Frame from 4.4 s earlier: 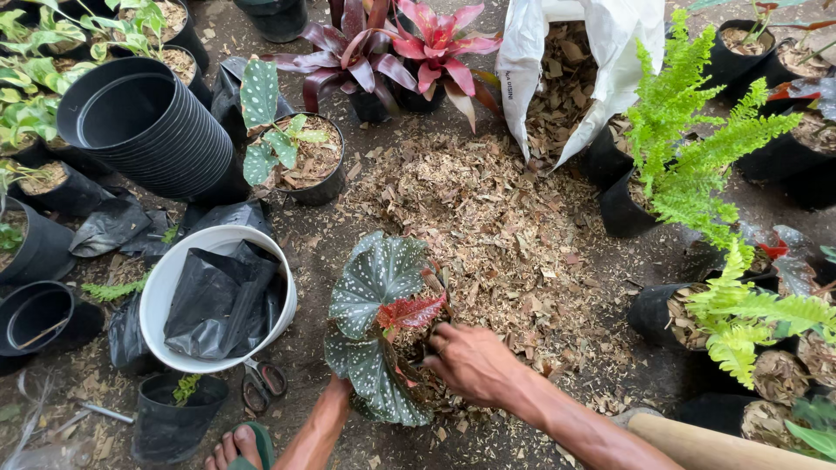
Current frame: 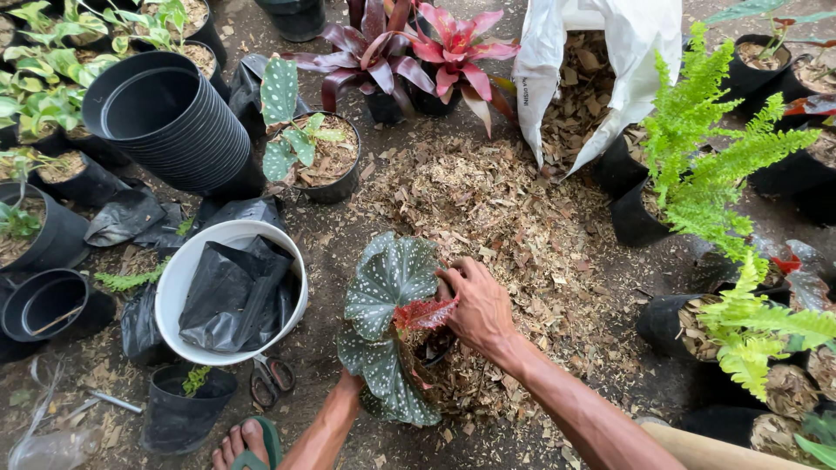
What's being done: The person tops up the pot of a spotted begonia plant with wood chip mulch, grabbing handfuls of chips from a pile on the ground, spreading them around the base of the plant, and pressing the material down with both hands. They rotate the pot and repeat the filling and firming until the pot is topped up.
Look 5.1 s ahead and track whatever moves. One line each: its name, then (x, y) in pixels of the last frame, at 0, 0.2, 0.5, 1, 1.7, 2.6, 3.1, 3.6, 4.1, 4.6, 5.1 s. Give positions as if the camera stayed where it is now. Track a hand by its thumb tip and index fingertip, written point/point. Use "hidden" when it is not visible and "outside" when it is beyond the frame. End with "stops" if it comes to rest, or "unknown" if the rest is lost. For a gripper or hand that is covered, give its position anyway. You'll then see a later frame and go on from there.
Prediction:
spotted begonia in black pot: hidden hidden hidden (416, 321) (405, 324) (420, 284) (387, 296) stops
right hand: (441, 284)/(445, 276) (453, 292)/(446, 275) (474, 296)/(463, 282) (485, 337)/(462, 319) (476, 331)/(465, 319) (461, 313)/(463, 312) (443, 285)/(438, 272) (458, 374)/(450, 358) (438, 415)/(438, 422) (507, 380)/(586, 325) (523, 289)/(529, 289)

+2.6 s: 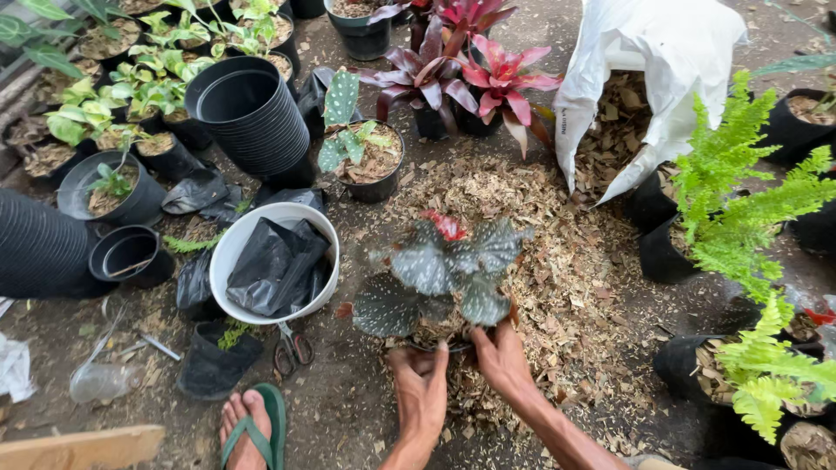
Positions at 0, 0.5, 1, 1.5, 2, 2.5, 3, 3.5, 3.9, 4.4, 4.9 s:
spotted begonia in black pot: (441, 290) (409, 296) (412, 294) (410, 298) (409, 299) (408, 295) (408, 295) (410, 297) (409, 291) stops
left hand: (440, 350)/(422, 355) (398, 357)/(377, 341) (427, 373)/(412, 363) (429, 383)/(422, 349) (434, 379)/(431, 347) (445, 394)/(438, 359) (437, 391)/(424, 356) (414, 356)/(429, 363) (410, 352)/(422, 359) (449, 380)/(445, 353) (436, 327)/(433, 298)
right hand: (476, 323)/(479, 324) (463, 294)/(460, 282) (465, 382)/(460, 365) (440, 421)/(440, 430) (513, 396)/(600, 353) (541, 309)/(547, 312) (552, 314)/(558, 303) (504, 316)/(506, 275) (562, 304)/(583, 288) (514, 331)/(528, 311) (515, 317)/(504, 313)

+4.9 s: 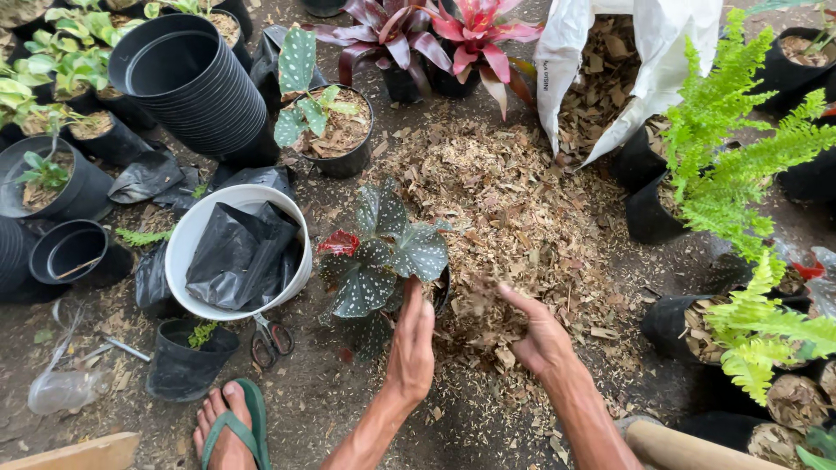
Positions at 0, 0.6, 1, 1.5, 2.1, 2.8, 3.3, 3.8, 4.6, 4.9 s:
handful of wood chips: hidden hidden hidden hidden hidden hidden hidden hidden (478, 285) (451, 311)
left hand: (420, 306)/(415, 275) (411, 301)/(403, 268) (417, 302)/(408, 268) (440, 352)/(421, 308) (426, 359)/(412, 309) (433, 353)/(416, 308) (435, 354)/(413, 309) (435, 357)/(413, 312) (436, 354)/(403, 312) (434, 357)/(403, 311)
right hand: (501, 289)/(490, 284) (456, 277)/(455, 239) (433, 278)/(444, 278) (464, 294)/(453, 287) (445, 327)/(434, 317) (517, 263)/(541, 241) (547, 277)/(545, 261) (516, 282)/(532, 266) (478, 291)/(474, 277) (452, 319)/(454, 285)

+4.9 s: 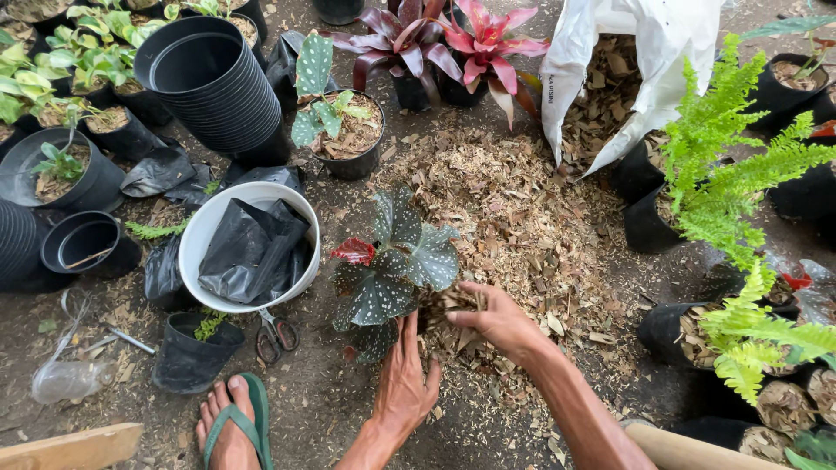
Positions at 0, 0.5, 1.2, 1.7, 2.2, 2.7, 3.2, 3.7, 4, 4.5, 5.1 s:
handful of wood chips: hidden hidden hidden hidden hidden hidden hidden hidden hidden (503, 284) (454, 325)
left hand: (434, 358)/(406, 311) (429, 362)/(408, 310) (420, 359)/(406, 313) (423, 358)/(415, 316) (430, 364)/(422, 326) (422, 364)/(391, 343) (409, 325)/(400, 333) (413, 317)/(411, 295) (417, 335)/(416, 308) (404, 346)/(408, 321) (411, 310)/(418, 281)
right hand: (455, 321)/(456, 288) (464, 336)/(452, 319) (441, 304)/(461, 289) (455, 279)/(452, 263) (455, 333)/(440, 310) (437, 311)/(448, 291) (448, 282)/(445, 271) (442, 333)/(421, 312) (465, 286)/(460, 274) (509, 280)/(507, 270) (454, 323)/(451, 312)

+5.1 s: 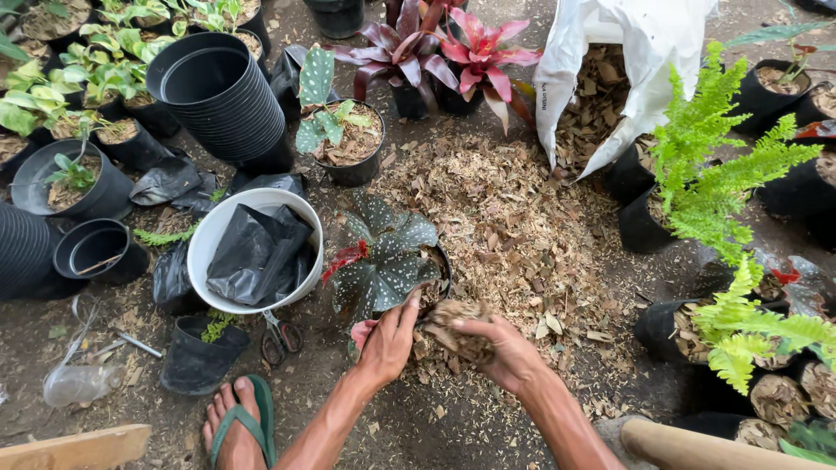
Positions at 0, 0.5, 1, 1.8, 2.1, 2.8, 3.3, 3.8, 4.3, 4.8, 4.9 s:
spotted begonia in black pot: (393, 268) (393, 269) (393, 268) (395, 273) (391, 276) (390, 283) (388, 289) (392, 288) (390, 281) (389, 274) (389, 271)
handful of wood chips: (455, 326) (430, 311) hidden hidden hidden hidden hidden hidden hidden hidden hidden
left hand: (412, 312)/(419, 284) (416, 312)/(423, 290) (409, 322)/(417, 294) (411, 358)/(414, 330) (389, 353)/(410, 343) (408, 354)/(424, 331) (402, 369)/(421, 344) (410, 375)/(435, 363) (407, 354)/(429, 334) (412, 348)/(415, 320) (420, 337)/(420, 313)
right hand: (455, 324)/(452, 314) (459, 319)/(438, 298) (433, 348)/(425, 320) (431, 316)/(443, 314) (424, 324)/(425, 318) (504, 298)/(560, 256) (496, 253)/(521, 231) (461, 285)/(465, 225) (529, 269)/(562, 244) (501, 300)/(513, 283) (512, 283)/(508, 284)

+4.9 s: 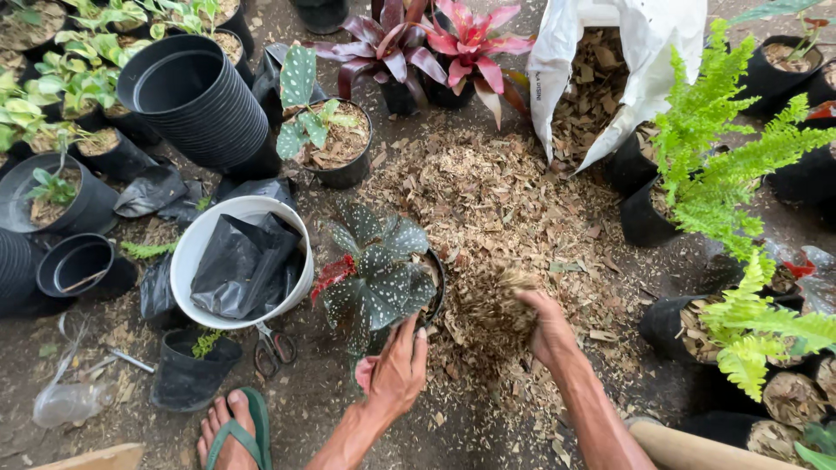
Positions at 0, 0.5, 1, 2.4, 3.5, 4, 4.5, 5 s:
spotted begonia in black pot: (384, 274) (383, 276) (384, 274) (385, 286) (378, 291) (379, 291) (378, 285) (370, 286)
handful of wood chips: hidden (501, 312) (447, 303) hidden hidden hidden hidden hidden
handful of wood chips: hidden hidden hidden hidden (512, 290) (454, 277) (422, 273) hidden
left hand: (419, 341)/(418, 315) (411, 337)/(407, 310) (411, 335)/(414, 313) (431, 357)/(424, 340) (437, 354)/(426, 315) (428, 373)/(398, 347) (398, 347)/(376, 330) (388, 330)/(371, 318)
right hand: (511, 283)/(508, 282) (513, 289)/(506, 295) (449, 317)/(447, 289) (439, 275)/(443, 272) (551, 282)/(536, 280) (456, 296)/(452, 289) (433, 294)/(441, 290) (426, 281)/(428, 276)

